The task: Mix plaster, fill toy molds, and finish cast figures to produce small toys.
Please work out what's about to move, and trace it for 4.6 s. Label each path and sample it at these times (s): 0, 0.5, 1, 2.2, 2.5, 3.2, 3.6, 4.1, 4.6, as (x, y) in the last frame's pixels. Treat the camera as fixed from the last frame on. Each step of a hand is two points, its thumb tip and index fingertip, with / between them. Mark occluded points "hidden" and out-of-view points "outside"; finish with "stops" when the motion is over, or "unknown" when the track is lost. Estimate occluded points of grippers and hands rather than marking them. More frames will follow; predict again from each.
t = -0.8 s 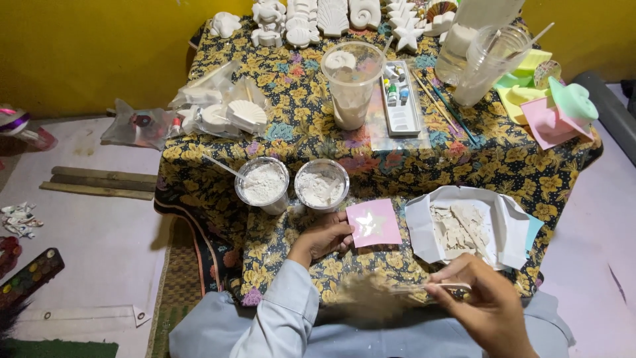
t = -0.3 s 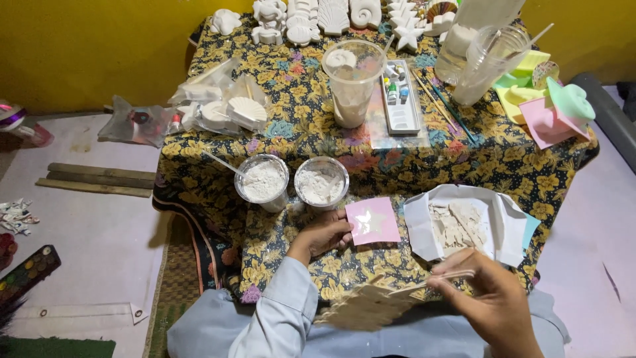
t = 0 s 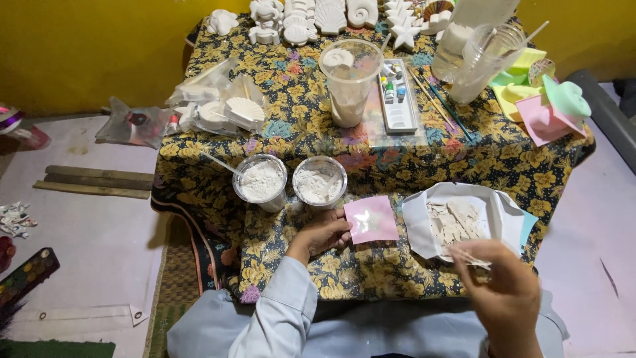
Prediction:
woven bamboo hand fan: (412, 244) (430, 220) (452, 196) (447, 178) (394, 257) (406, 245) (440, 208) (449, 202) (461, 194)
right hand: (451, 268)/(460, 255) (469, 252)/(484, 255) (469, 232)/(483, 239) (466, 225)/(481, 232) (444, 272)/(454, 267) (447, 278)/(460, 273) (462, 251)/(478, 258) (463, 254)/(479, 261) (466, 258)/(482, 265)

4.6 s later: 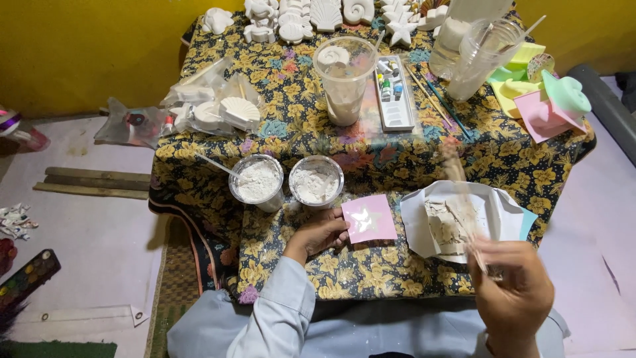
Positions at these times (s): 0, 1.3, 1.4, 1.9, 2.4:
woven bamboo hand fan: (458, 189) (383, 291) (426, 206) (448, 200) (433, 204)
right hand: (465, 252)/(480, 259) (445, 280)/(464, 275) (465, 248)/(488, 253) (467, 249)/(484, 250) (459, 277)/(472, 266)

